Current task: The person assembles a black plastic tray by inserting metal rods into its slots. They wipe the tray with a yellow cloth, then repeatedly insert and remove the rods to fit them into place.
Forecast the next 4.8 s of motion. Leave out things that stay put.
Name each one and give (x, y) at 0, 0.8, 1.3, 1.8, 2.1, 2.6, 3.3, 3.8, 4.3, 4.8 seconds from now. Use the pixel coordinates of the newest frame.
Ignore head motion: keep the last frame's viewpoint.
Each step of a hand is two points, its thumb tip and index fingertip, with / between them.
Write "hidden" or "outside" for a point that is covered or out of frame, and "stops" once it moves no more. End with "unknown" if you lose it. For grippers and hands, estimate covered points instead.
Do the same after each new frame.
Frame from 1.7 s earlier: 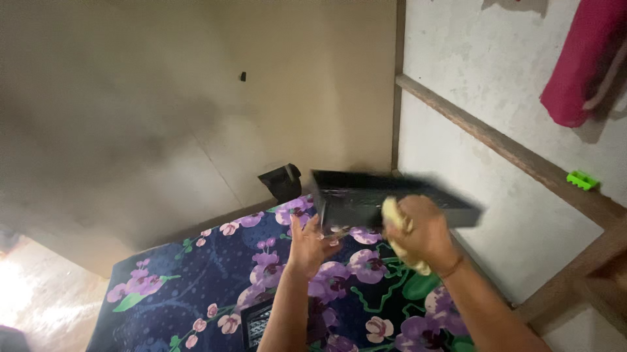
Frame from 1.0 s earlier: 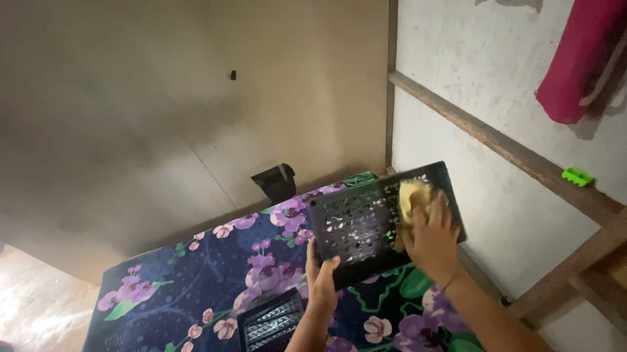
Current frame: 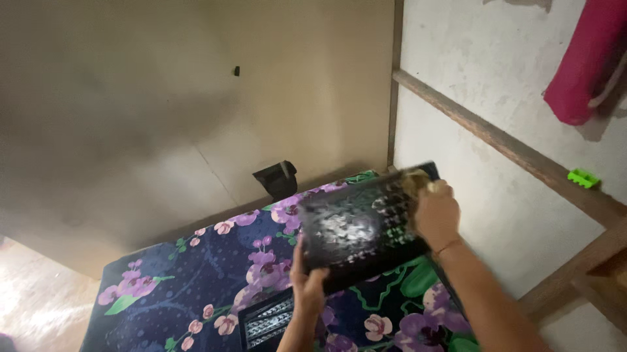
black perforated plastic tray: (370, 230) (408, 229) (382, 214) (358, 210) (369, 195) (365, 205) (381, 218) (381, 226) (395, 237) (383, 238)
yellow cloth: (415, 188) (338, 211) (331, 249) (414, 209) (344, 262) (345, 213) (341, 217) (414, 166) (377, 167) (349, 214)
left hand: (324, 274)/(306, 236) (331, 244)/(326, 223) (320, 239)/(313, 220) (306, 243)/(293, 221) (319, 245)/(304, 223) (320, 248)/(309, 234) (328, 260)/(315, 242) (327, 266)/(314, 251) (355, 216)/(352, 198) (332, 224)/(337, 210)
right hand: (420, 207)/(423, 201) (337, 230)/(332, 214) (341, 273)/(344, 272) (410, 225)/(411, 215) (349, 250)/(347, 243) (352, 221)/(356, 195) (356, 224)/(355, 214) (413, 171)/(414, 153) (375, 176)/(367, 165) (346, 239)/(347, 233)

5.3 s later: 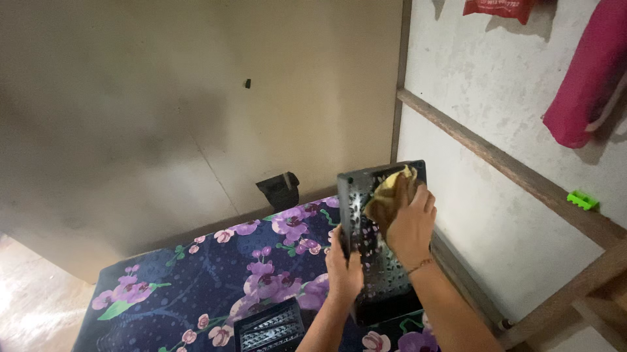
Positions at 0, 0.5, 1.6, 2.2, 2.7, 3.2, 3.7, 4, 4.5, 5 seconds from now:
black perforated plastic tray: (385, 242) (395, 250) (382, 256) (376, 261) (386, 272) (374, 266) (393, 252) (403, 252) (417, 247) (404, 239)
yellow cloth: (390, 194) (366, 198) (372, 196) (361, 196) (344, 222) (356, 212) (365, 215) (357, 233) (392, 228) (342, 223)
left hand: (354, 246)/(344, 225) (359, 258)/(346, 227) (349, 261)/(342, 232) (337, 261)/(330, 233) (338, 245)/(326, 219) (331, 245)/(324, 220) (350, 253)/(332, 235) (351, 252)/(337, 213) (349, 255)/(337, 209) (343, 250)/(332, 210)
right hand: (388, 207)/(405, 180) (364, 221)/(368, 213) (369, 213)/(369, 207) (361, 212)/(341, 198) (347, 225)/(339, 223) (366, 208)/(357, 181) (372, 211)/(361, 192) (363, 223)/(356, 204) (396, 232)/(415, 216) (354, 234)/(346, 222)

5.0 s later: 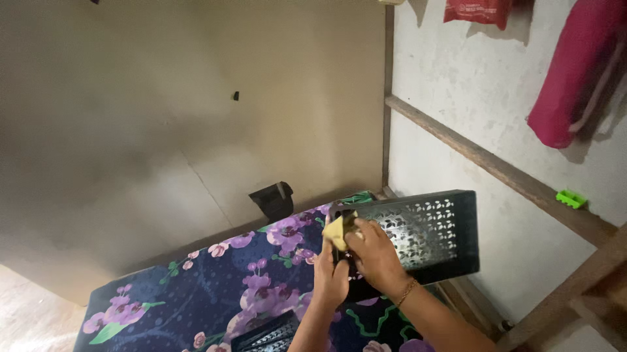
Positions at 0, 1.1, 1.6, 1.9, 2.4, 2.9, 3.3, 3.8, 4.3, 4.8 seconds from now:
black perforated plastic tray: (405, 244) (397, 245) (395, 241) (399, 244) (388, 241) (387, 238) (371, 231) (346, 262) (363, 254) (374, 293)
yellow cloth: (341, 231) (354, 222) (372, 214) (394, 214) (434, 194) (429, 185) (377, 264) (423, 245) (435, 253) (454, 319)
left hand: (344, 259)/(330, 219) (335, 272)/(314, 227) (333, 274)/(314, 229) (341, 272)/(324, 229) (330, 275)/(306, 232) (325, 247)/(317, 227) (309, 253)/(306, 239) (279, 262)/(281, 246) (300, 278)/(297, 269) (314, 309)/(309, 303)
right hand: (354, 242)/(346, 230) (350, 228)/(354, 221) (387, 219)/(374, 205) (410, 217)/(400, 206) (441, 200)/(450, 171) (432, 193)/(426, 174) (370, 253)/(365, 247) (396, 234)/(410, 213) (421, 235)/(432, 233) (439, 303)/(435, 294)

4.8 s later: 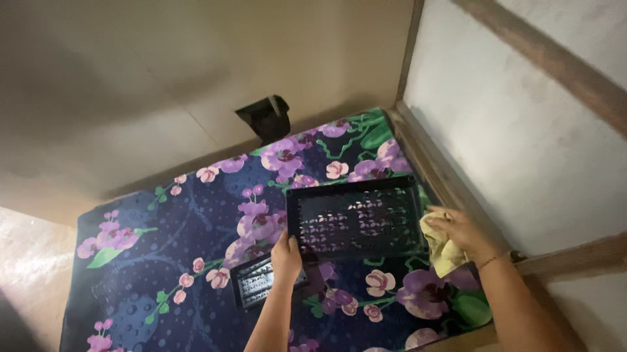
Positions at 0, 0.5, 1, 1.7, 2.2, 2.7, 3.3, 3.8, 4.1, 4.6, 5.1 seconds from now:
yellow cloth: (442, 244) (425, 249) (407, 249) (401, 248) (449, 245) (451, 244) (463, 251) stops
thin black rod: hidden (263, 283) (263, 283) (263, 283) (263, 283) (263, 283) (278, 274) (282, 268) (345, 235) (359, 260) (345, 259)
left hand: (293, 235)/(289, 228) (317, 250)/(313, 233) (328, 254)/(321, 242) (332, 262)/(317, 251) (337, 264)/(322, 251) (338, 275)/(332, 267) (296, 286)/(298, 280) (291, 284)/(294, 279) (305, 268)/(307, 262) (320, 257)/(319, 251) (341, 244)/(336, 238)
right hand: (427, 219)/(424, 209) (414, 229)/(420, 223) (402, 234)/(409, 230) (397, 235)/(404, 232) (449, 252)/(463, 242) (446, 243)/(464, 239) (297, 257)/(299, 259) (300, 260)/(300, 259) (332, 237)/(333, 234) (346, 260)/(347, 256) (339, 271)/(339, 265)

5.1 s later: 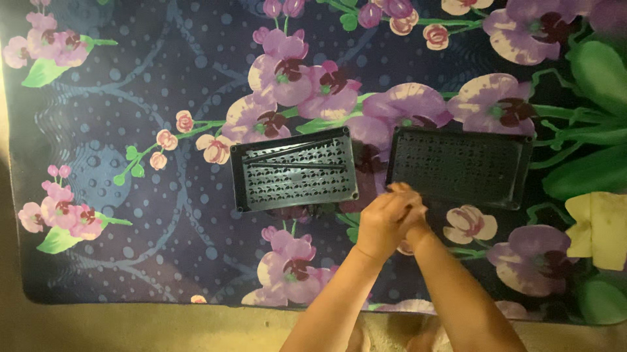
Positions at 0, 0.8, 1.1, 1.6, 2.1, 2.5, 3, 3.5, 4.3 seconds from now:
black perforated plastic tray: (460, 167) (460, 167) (460, 167) (470, 179) (469, 151) (523, 123) (506, 100) (495, 111) (480, 156)
thin black rod: (400, 196) (412, 201) (403, 212) (427, 250) (572, 261) (570, 265) outside (613, 280) (439, 181)
left hand: (423, 210)/(416, 198) (418, 196)/(417, 203) (423, 209)/(422, 217) (395, 186)/(377, 162) (454, 188)/(422, 186) (476, 188)/(444, 178) (453, 164)/(422, 163) (439, 165)/(419, 163) (378, 207)/(384, 200)
right hand: (383, 205)/(383, 193) (415, 199)/(425, 186) (398, 196)/(389, 204) (412, 239)/(414, 248) (526, 254)/(537, 251) (519, 241)/(519, 251) (622, 273)/outside (580, 277)/(595, 259) (436, 182)/(439, 184)

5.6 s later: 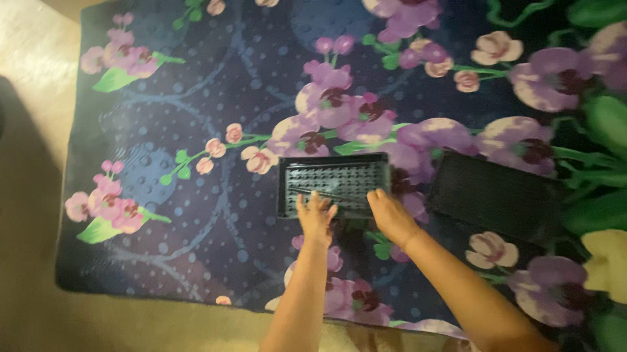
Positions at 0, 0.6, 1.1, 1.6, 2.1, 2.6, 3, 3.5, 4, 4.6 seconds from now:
black perforated plastic tray: (495, 198) (495, 198) (495, 198) (495, 198) (504, 197) (556, 177) outside outside outside (602, 277)
thin black rod: hidden hidden (477, 218) (477, 218) (565, 163) outside outside hidden hidden outside
thin black rod: (331, 196) (577, 262) (584, 262) (547, 247) (587, 275) (615, 285) outside outside outside outside
left hand: (316, 196)/(305, 195) (456, 226)/(446, 215) (492, 237)/(490, 227) (482, 249)/(479, 244) (485, 243)/(472, 239) (507, 233)/(493, 226) (545, 237)/(519, 221) (569, 234)/(529, 210) (556, 207)/(518, 182) (525, 215)/(500, 176)
right hand: (375, 204)/(373, 202) (581, 287)/(571, 269) (586, 277)/(581, 278) (538, 253)/(534, 256) (591, 279)/(591, 285) (616, 292)/(613, 288) (623, 312)/(626, 316) outside outside outside

